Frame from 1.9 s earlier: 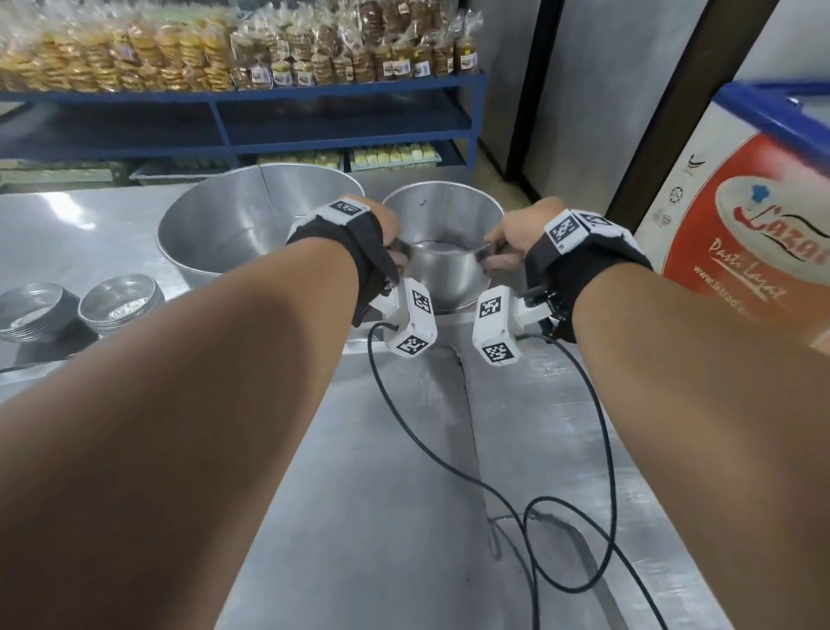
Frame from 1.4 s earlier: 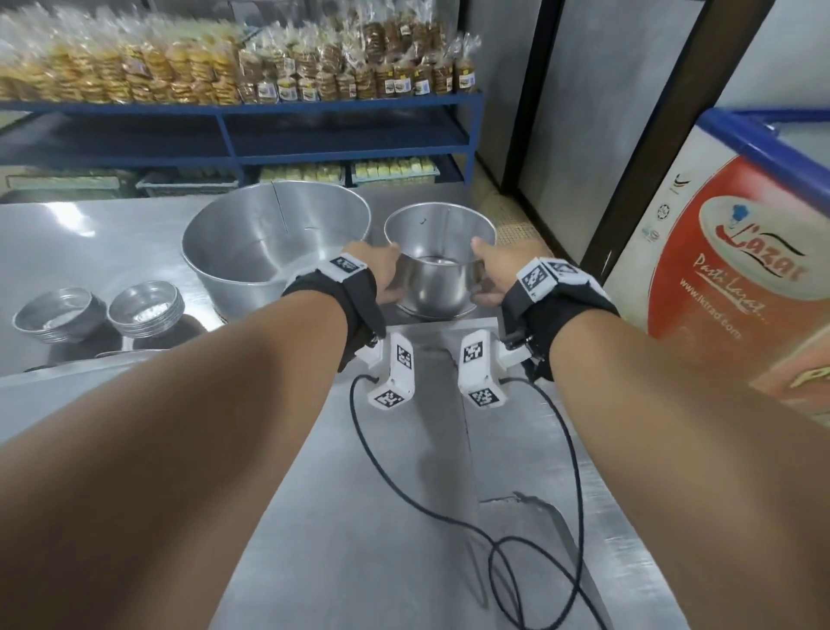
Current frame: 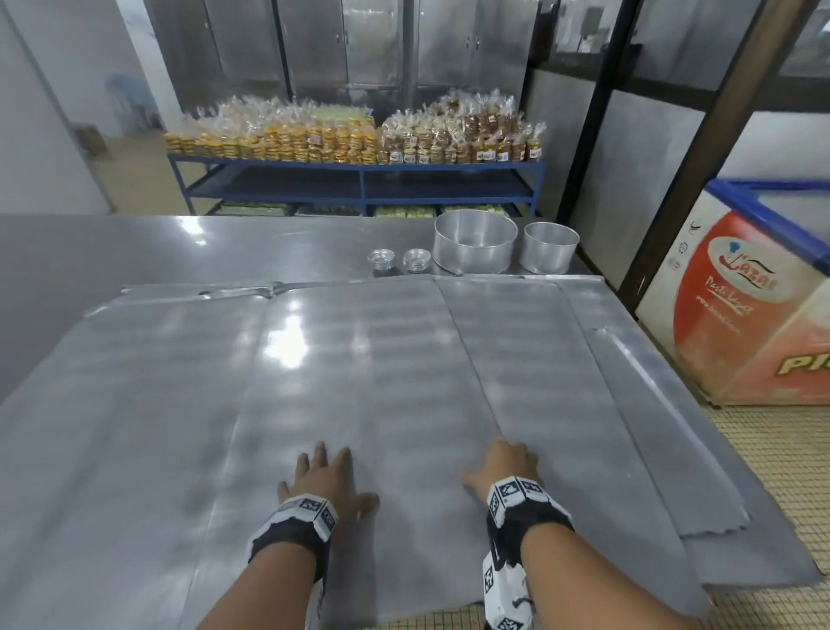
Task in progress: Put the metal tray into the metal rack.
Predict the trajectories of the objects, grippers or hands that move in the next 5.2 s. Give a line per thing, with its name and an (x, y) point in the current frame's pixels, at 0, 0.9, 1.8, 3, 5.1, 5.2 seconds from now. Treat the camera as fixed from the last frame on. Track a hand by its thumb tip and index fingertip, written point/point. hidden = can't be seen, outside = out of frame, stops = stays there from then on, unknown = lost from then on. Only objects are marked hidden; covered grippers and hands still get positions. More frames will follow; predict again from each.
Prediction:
flat metal baking tray: (363, 409) (383, 423) (498, 406) (507, 413) outside outside
right hand: (473, 477)/(491, 464) (469, 520)/(535, 512) (597, 516)/(648, 527) (631, 479)/(660, 502) outside outside

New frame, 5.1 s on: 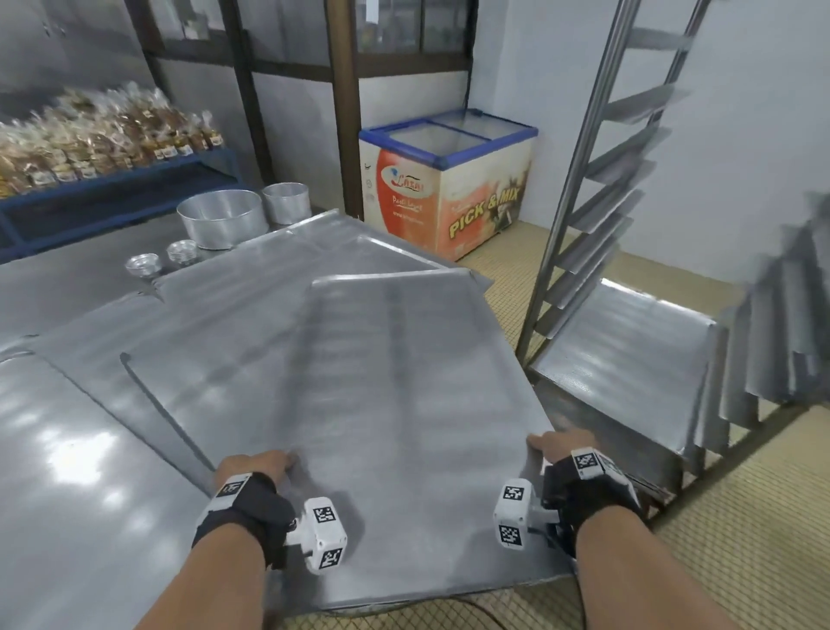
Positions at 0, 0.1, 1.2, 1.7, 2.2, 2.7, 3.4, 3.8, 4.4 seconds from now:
flat metal baking tray: (405, 409) (403, 424) (607, 550) (621, 473) (643, 401) (658, 361) (668, 305) (671, 297) (677, 294)
right hand: (532, 443)/(544, 448) (539, 469)/(554, 473) outside outside (748, 541)/(755, 566) (748, 493)/(750, 514) (743, 404)/(752, 423) (742, 393)/(756, 417) (745, 390)/(757, 402)

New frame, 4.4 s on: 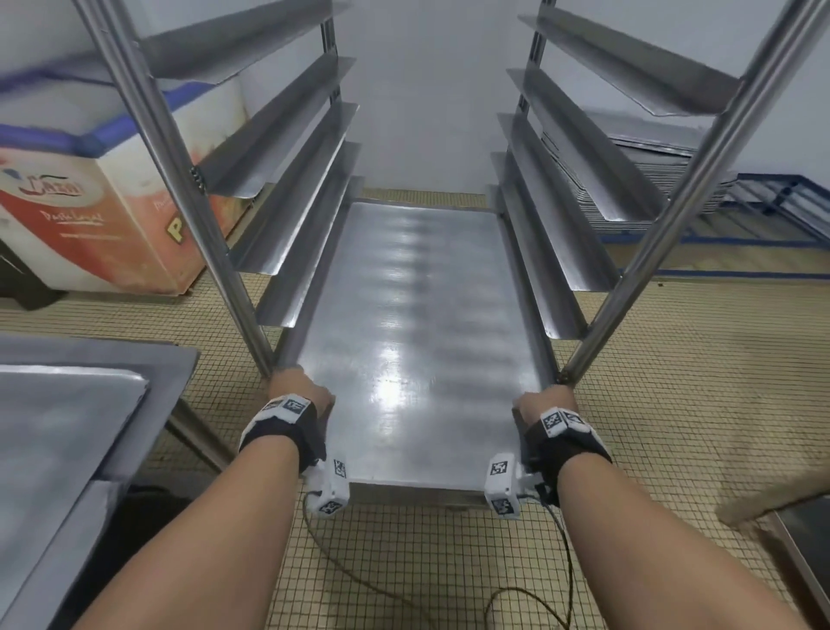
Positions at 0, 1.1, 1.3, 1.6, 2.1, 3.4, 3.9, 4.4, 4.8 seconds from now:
flat metal baking tray: (421, 322) (418, 283) (418, 269) (419, 263) (420, 260) (311, 343) stops
flat metal baking tray: (52, 442) (52, 442) (52, 442) (52, 442) (52, 442) (52, 442) outside outside outside
left hand: (326, 400)/(304, 396) (329, 405)/(361, 352) (333, 385)/(364, 338) (336, 370)/(366, 327) (341, 361)/(366, 317) outside outside unknown
right hand: (526, 400)/(538, 401) (480, 418)/(475, 362) (480, 399)/(473, 346) (479, 384)/(472, 334) (476, 376)/(472, 328) outside outside outside outside

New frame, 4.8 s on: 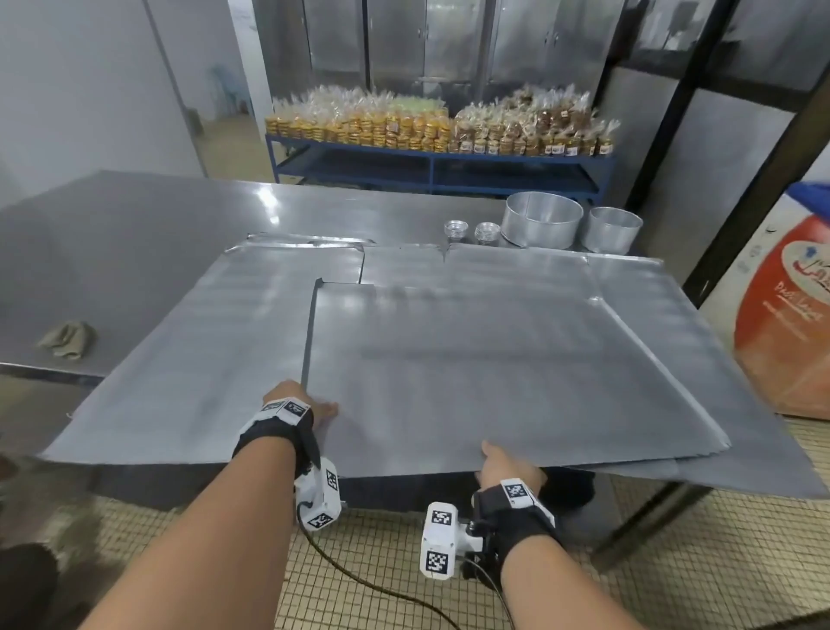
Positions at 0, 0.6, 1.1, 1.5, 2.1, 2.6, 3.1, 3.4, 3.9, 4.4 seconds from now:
flat metal baking tray: (486, 373) (518, 443) (545, 466) (564, 458) (543, 457) (560, 428) (545, 362) (535, 348) (529, 340) (526, 344)
left hand: (336, 409)/(304, 412) (362, 497)/(333, 490) (428, 433)/(390, 405) (447, 441)/(406, 428) (419, 463)/(375, 453) (451, 462)/(401, 461) (463, 398)/(422, 407) (456, 379)/(417, 391) (463, 380)/(430, 390) (458, 379)/(423, 388)
right hand: (475, 451)/(515, 467) (516, 516)/(563, 530) (614, 544)/(661, 573) (643, 565)/(680, 591) (622, 552)/(665, 544) (669, 491)/(709, 493) (647, 435)/(677, 429) (621, 414)/(644, 412) (615, 410)/(635, 407) (619, 413)/(640, 415)

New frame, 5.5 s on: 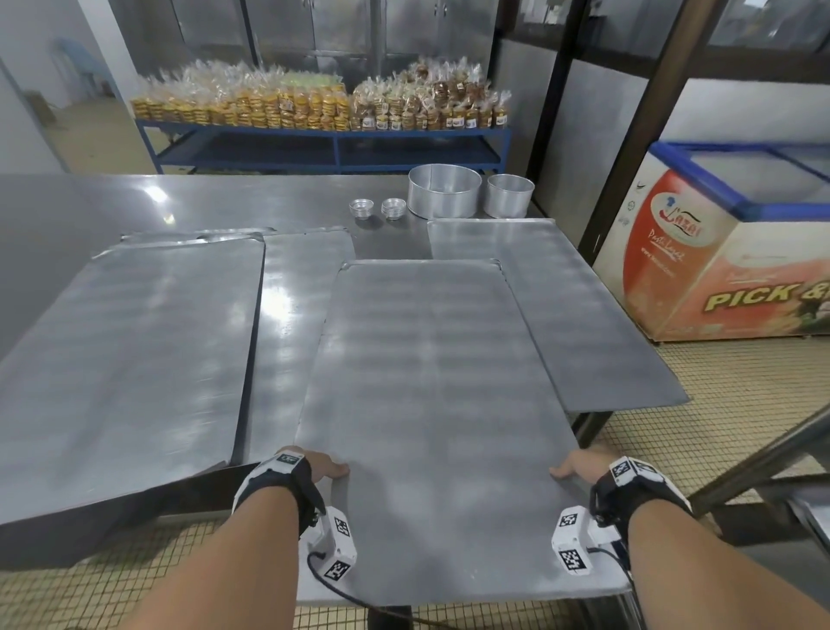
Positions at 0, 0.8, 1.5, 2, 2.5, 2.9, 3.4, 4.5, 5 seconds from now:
flat metal baking tray: (438, 403) (435, 404) (442, 439) (419, 438) (393, 533) outside outside outside outside
left hand: (345, 457)/(320, 454) (352, 439)/(316, 474) (331, 454)/(309, 464) (317, 394)/(305, 390) (305, 426)/(301, 407) (352, 516)/(353, 475) (468, 602)/(455, 538) (765, 548)/(714, 505) outside/(806, 481)
right hand: (554, 479)/(585, 469) (521, 429)/(560, 434) (554, 485)/(588, 503) (512, 538)/(547, 588) outside outside unknown

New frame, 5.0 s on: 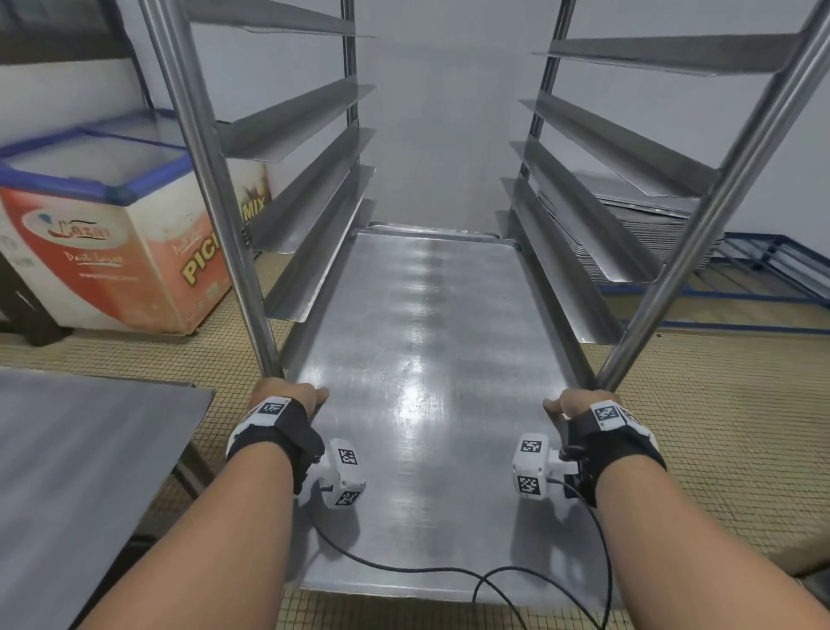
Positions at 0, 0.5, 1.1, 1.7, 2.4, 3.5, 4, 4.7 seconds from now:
flat metal baking tray: (438, 377) (435, 360) (451, 407) (444, 358) (436, 286) (436, 283) (428, 293) (428, 293)
left hand: (322, 390)/(289, 392) (324, 372)/(302, 389) (412, 545)/(362, 465) (347, 496)/(374, 412) (371, 397)/(386, 340) (357, 412)/(358, 351) (182, 498)/(176, 481) (63, 618)/outside

